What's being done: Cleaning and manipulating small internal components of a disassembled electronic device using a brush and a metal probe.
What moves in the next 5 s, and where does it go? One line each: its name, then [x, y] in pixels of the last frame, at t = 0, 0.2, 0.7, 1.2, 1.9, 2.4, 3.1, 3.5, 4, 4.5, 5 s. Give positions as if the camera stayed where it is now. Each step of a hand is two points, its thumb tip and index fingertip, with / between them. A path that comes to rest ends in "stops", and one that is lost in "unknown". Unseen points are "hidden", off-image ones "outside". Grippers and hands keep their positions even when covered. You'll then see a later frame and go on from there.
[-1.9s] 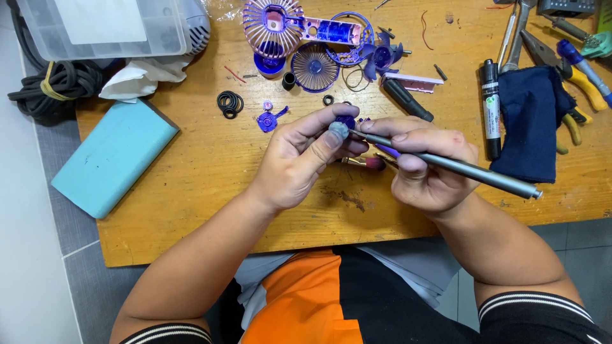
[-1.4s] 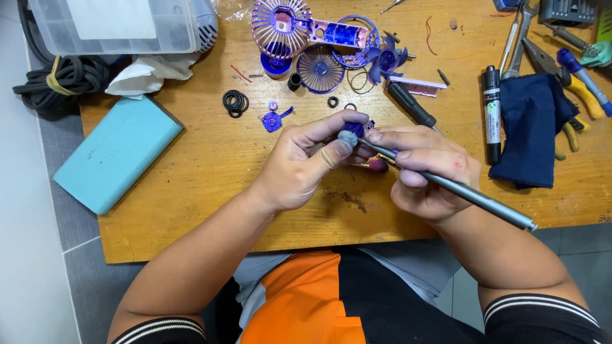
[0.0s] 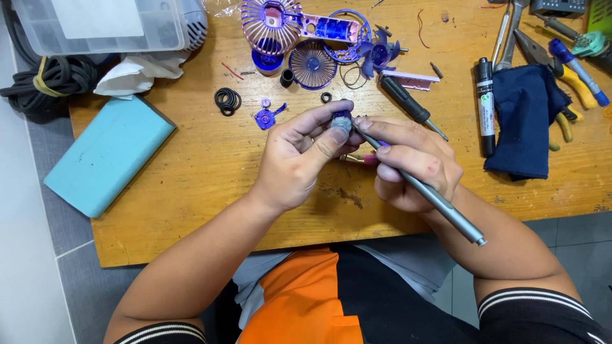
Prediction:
small blue motor with grey end cap: [341, 121] [341, 121] [339, 124] [338, 122] [337, 115] [340, 131] [342, 133] [342, 133] [341, 137] [342, 132] [349, 136]
grey metal probe (precision screwdriver): [419, 185] [418, 185] [398, 189] [396, 189] [423, 165] [432, 176] [445, 180] [440, 182] [425, 197] [439, 177] [458, 161]
left hand: [342, 130]/[348, 105] [342, 131]/[348, 105] [343, 134]/[347, 107] [343, 135]/[347, 107] [340, 127]/[341, 95] [350, 146]/[339, 111] [345, 141]/[349, 107] [342, 141]/[349, 109] [341, 143]/[350, 112] [341, 141]/[349, 111] [349, 142]/[361, 112]
right hand: [384, 182]/[381, 153] [381, 181]/[379, 152] [361, 172]/[361, 155] [358, 169]/[357, 155] [384, 164]/[373, 137] [394, 175]/[396, 150] [400, 185]/[398, 155] [395, 181]/[396, 156] [381, 189]/[385, 166] [402, 177]/[394, 152] [416, 164]/[401, 147]

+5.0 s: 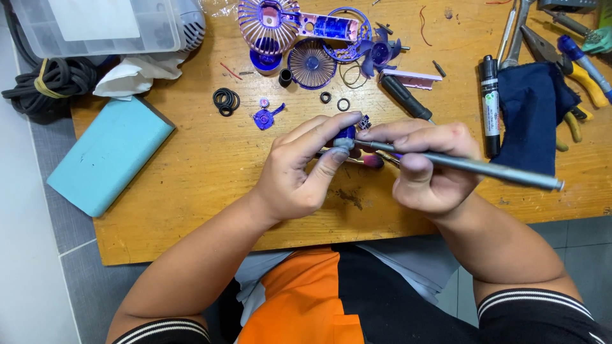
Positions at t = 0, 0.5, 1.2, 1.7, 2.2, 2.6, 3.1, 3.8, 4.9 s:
small blue motor with grey end cap: [345, 137] [345, 140] [340, 156] [344, 160] [340, 158] [339, 155] [337, 138] [344, 136] [343, 133]
grey metal probe (precision screwdriver): [457, 163] [461, 129] [457, 144] [459, 175] [454, 188] [455, 189] [456, 142] [462, 129] [437, 109]
left hand: [345, 143]/[358, 112] [339, 148]/[358, 121] [330, 146]/[353, 148] [333, 152]/[361, 152] [328, 143]/[360, 153] [328, 142]/[361, 151] [325, 119]/[357, 125] [340, 147]/[365, 122] [345, 143]/[364, 117]
right hand: [413, 166]/[399, 148] [426, 133]/[414, 124] [434, 150]/[407, 136] [439, 183]/[411, 159] [421, 198]/[405, 171] [416, 195]/[402, 170] [417, 142]/[402, 128] [433, 136]/[411, 124] [418, 108]/[394, 119]

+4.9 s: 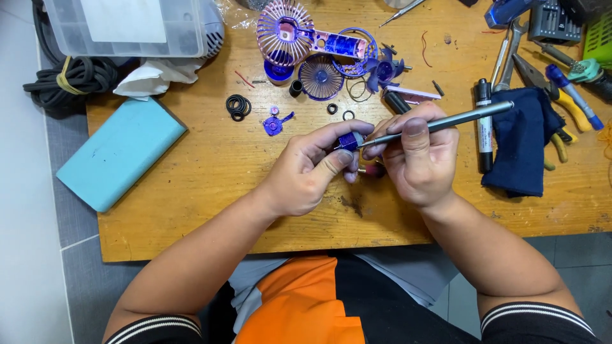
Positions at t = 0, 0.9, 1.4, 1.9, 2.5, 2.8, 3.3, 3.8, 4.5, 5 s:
small blue motor with grey end cap: [350, 141] [356, 147] [342, 129] [342, 131] [336, 130] [335, 131] [332, 127] [318, 118] [319, 128] [316, 128]
grey metal probe (precision screwdriver): [437, 124] [449, 122] [448, 139] [437, 150] [424, 145] [424, 146] [418, 134] [404, 128] [398, 149] [396, 147]
left hand: [351, 151]/[370, 128] [359, 156]/[379, 129] [336, 137]/[354, 118] [336, 139]/[353, 118] [337, 139]/[350, 118] [338, 138]/[351, 120] [333, 134]/[347, 117] [324, 127]/[333, 112] [327, 138]/[337, 124] [324, 134]/[332, 119]
right hand: [420, 122]/[397, 132] [433, 119]/[407, 130] [428, 139]/[417, 130] [410, 145]/[397, 140] [396, 145]/[381, 139] [395, 146]/[378, 141] [377, 133]/[399, 95] [425, 124]/[425, 121] [387, 155]/[394, 144] [382, 153]/[389, 143]

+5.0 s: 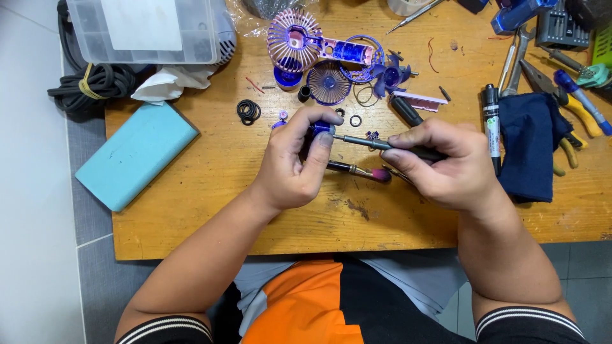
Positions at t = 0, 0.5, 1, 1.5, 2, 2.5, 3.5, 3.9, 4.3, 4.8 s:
small blue motor with grey end cap: [323, 130] [324, 131] [336, 127] [336, 127] [349, 141] [346, 145] [350, 150] stops
grey metal probe (precision screwdriver): [402, 149] [400, 148] [413, 141] [422, 132] [441, 129] [415, 136] [403, 143] [406, 142] [419, 132] [417, 132]
left hand: [331, 136]/[339, 121] [331, 137]/[339, 125] [328, 129]/[352, 115] [328, 122]/[342, 124] [350, 151]/[358, 137] [345, 151]/[342, 140] [350, 159]/[343, 148] stops
right hand: [388, 155]/[395, 146] [386, 151]/[396, 148] [405, 145]/[412, 136] [438, 156]/[424, 138] [512, 128]/[446, 153] [455, 122]/[419, 158] [431, 130]/[409, 162] [443, 129]/[413, 159] [469, 113]/[425, 144] [466, 115]/[422, 145]

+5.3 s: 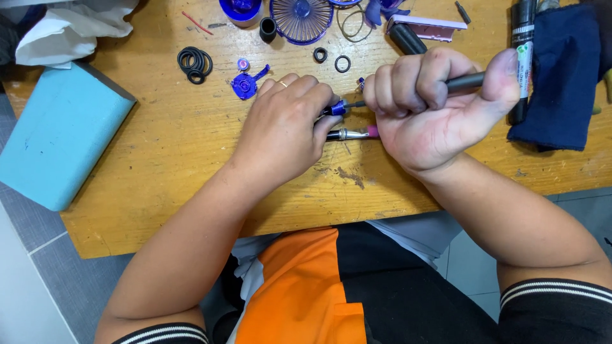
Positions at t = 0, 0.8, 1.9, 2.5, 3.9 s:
small blue motor with grey end cap: [336, 108] [337, 106] [330, 111] [331, 110] [353, 104]
grey metal probe (precision screwdriver): [428, 90] [413, 89] [394, 110] [396, 101] [499, 83]
left hand: [335, 118]/[329, 105] [333, 116]/[323, 111] [305, 115]/[316, 116] [313, 114]/[320, 114] [343, 116]/[352, 92]
right hand: [511, 61]/[434, 108] [485, 60]/[423, 103] [435, 100]/[406, 120] [441, 79]/[406, 114] outside/[513, 105]

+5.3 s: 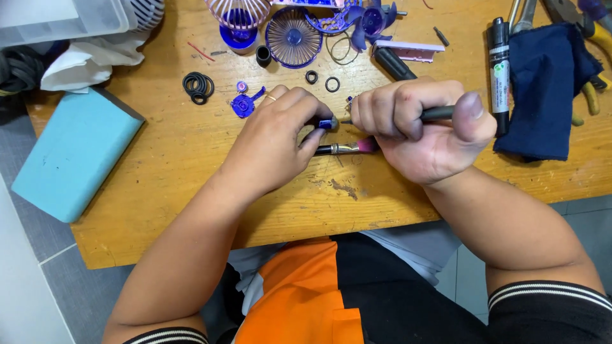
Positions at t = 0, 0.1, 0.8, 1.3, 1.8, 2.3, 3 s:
grey metal probe (precision screwdriver): [410, 116] [404, 117] [388, 121] [385, 120] [386, 123] [398, 109] [387, 119]
right hand: [470, 99]/[421, 138] [461, 101]/[415, 140] [434, 114]/[400, 146] [426, 110]/[401, 138] [427, 118]/[401, 143] [457, 84]/[412, 129] [438, 102]/[398, 134]

